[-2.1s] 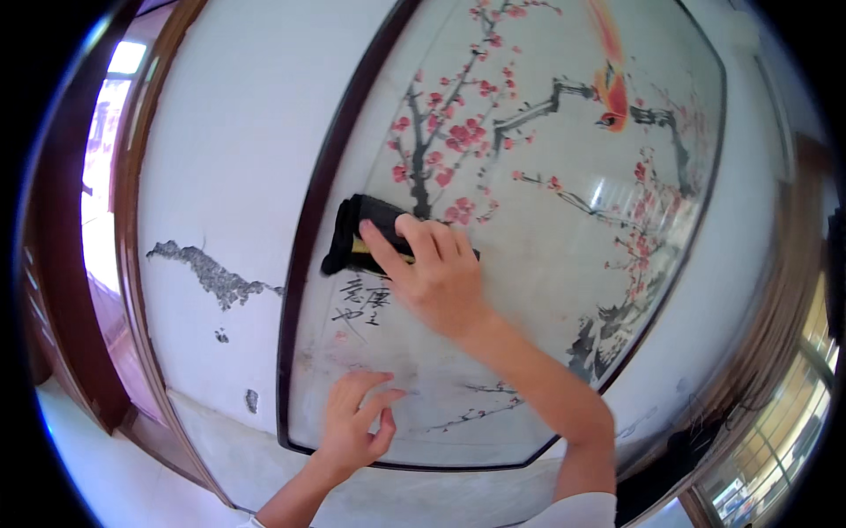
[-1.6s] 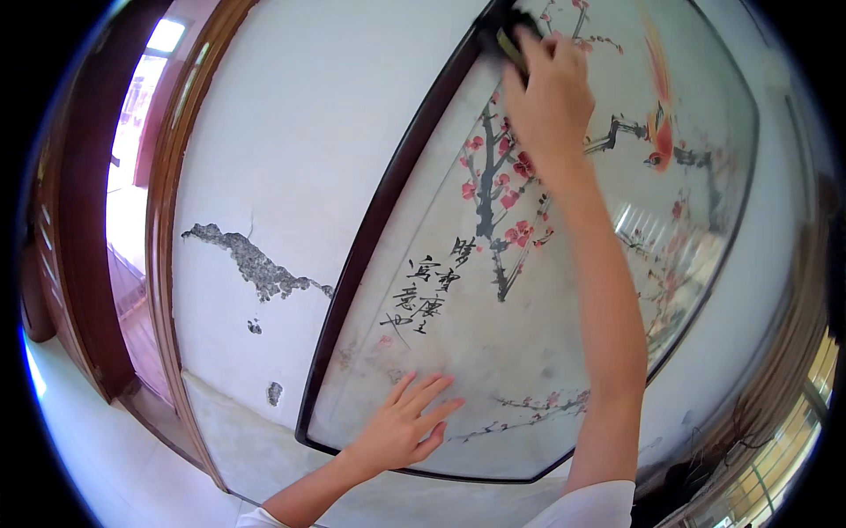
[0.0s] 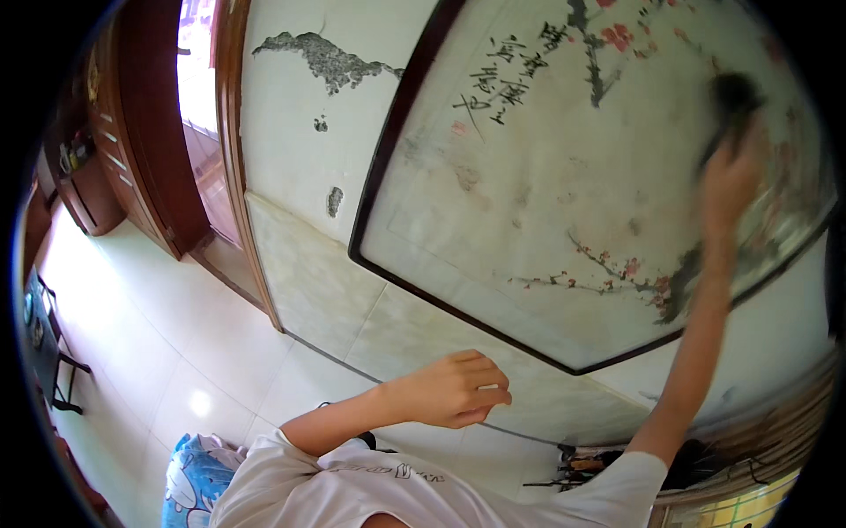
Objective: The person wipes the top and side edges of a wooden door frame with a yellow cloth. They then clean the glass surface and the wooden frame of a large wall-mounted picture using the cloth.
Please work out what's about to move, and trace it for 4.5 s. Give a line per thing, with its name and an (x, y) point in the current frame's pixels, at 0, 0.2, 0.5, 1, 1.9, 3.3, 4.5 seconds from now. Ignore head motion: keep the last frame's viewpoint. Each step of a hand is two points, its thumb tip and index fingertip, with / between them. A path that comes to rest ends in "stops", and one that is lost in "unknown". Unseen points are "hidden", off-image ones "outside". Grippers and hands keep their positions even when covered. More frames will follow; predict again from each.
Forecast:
dark grey and yellow cleaning cloth: (732, 103) (645, 164) (493, 261) (558, 270) (653, 285) (501, 294) (487, 334)
left hand: (487, 409)/(507, 406) (504, 425)/(522, 423) (509, 431)/(526, 431) (530, 467)/(540, 465) (472, 468)/(485, 469) (393, 422)/(410, 423) (453, 349)/(461, 318)

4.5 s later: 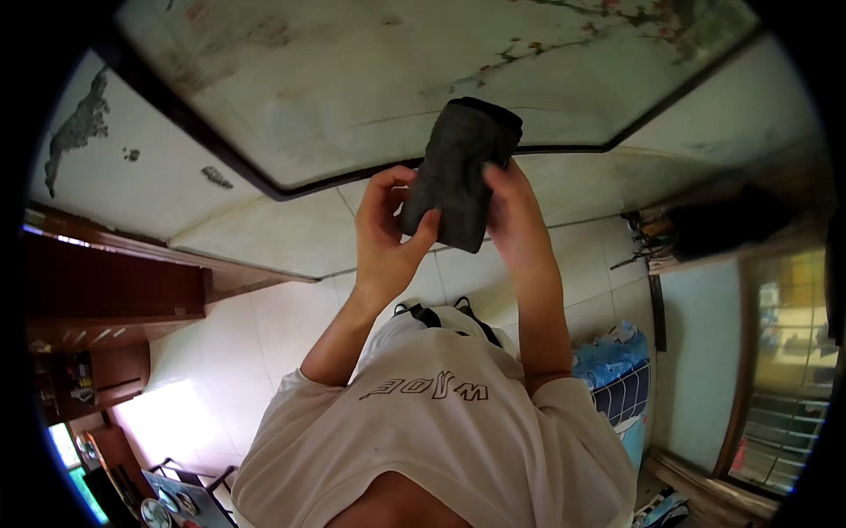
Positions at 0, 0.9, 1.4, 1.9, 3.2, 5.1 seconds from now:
dark grey and yellow cleaning cloth: (460, 172) (552, 46) (489, 69) hidden hidden hidden
left hand: (434, 216)/(415, 176) (421, 185)/(413, 160) (401, 100)/(353, 41) (433, 96)/(356, 44) (394, 126)/(370, 59) (380, 136)/(362, 66)
right hand: (491, 161)/(470, 141) (554, 44)/(579, 27) (460, 64)/(454, 44) unknown

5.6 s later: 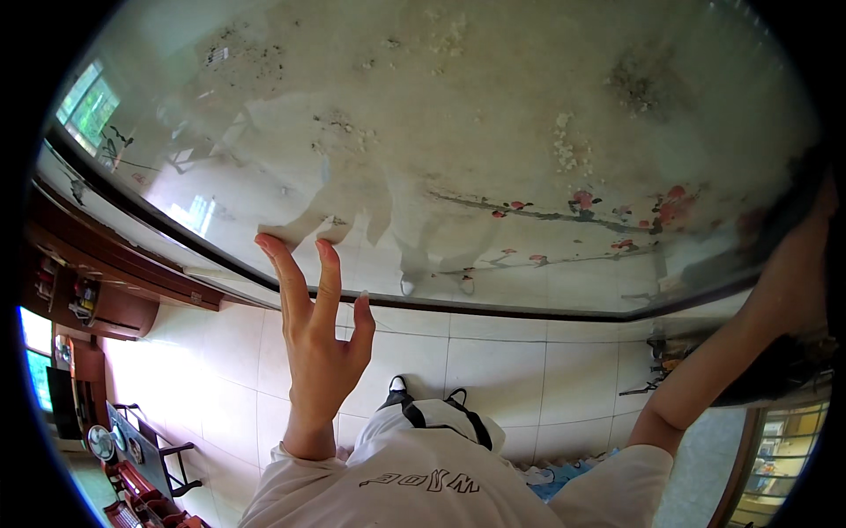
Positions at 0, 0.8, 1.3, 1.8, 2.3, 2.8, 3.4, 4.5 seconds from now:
dark grey and yellow cleaning cloth: hidden hidden (799, 185) (510, 217) (470, 229) hidden hidden hidden

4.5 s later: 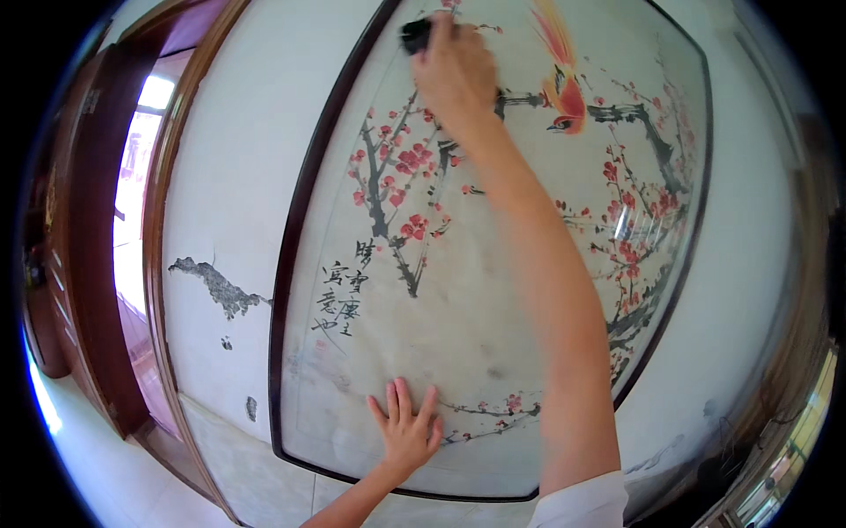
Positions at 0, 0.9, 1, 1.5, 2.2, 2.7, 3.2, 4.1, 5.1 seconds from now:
dark grey and yellow cleaning cloth: (428, 40) outside outside outside (369, 150) (558, 97) (443, 252) (665, 226) outside
left hand: (436, 420)/(428, 388) (402, 424)/(417, 400) (402, 425)/(417, 401) (409, 429)/(420, 413) (398, 430)/(415, 415) (406, 436)/(417, 423) (371, 420)/(391, 410) (373, 425)/(383, 413) (382, 444)/(392, 419)
right hand: (432, 51)/(445, 24) outside outside outside (398, 170)/(362, 143) (541, 107)/(566, 84) (449, 280)/(436, 263) (678, 263)/(674, 219) outside

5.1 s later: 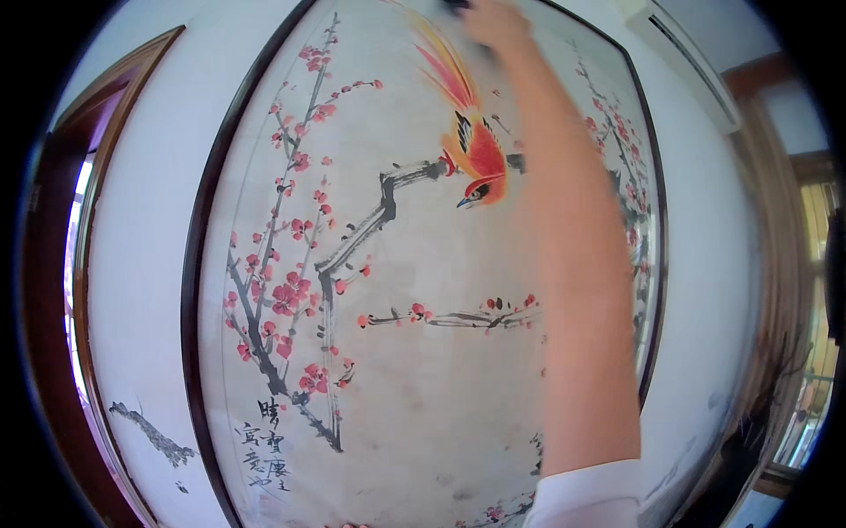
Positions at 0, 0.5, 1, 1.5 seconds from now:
dark grey and yellow cleaning cloth: (463, 8) (587, 43) outside (335, 38)
right hand: (459, 14)/outside (580, 47)/(590, 35) outside (315, 43)/(328, 31)

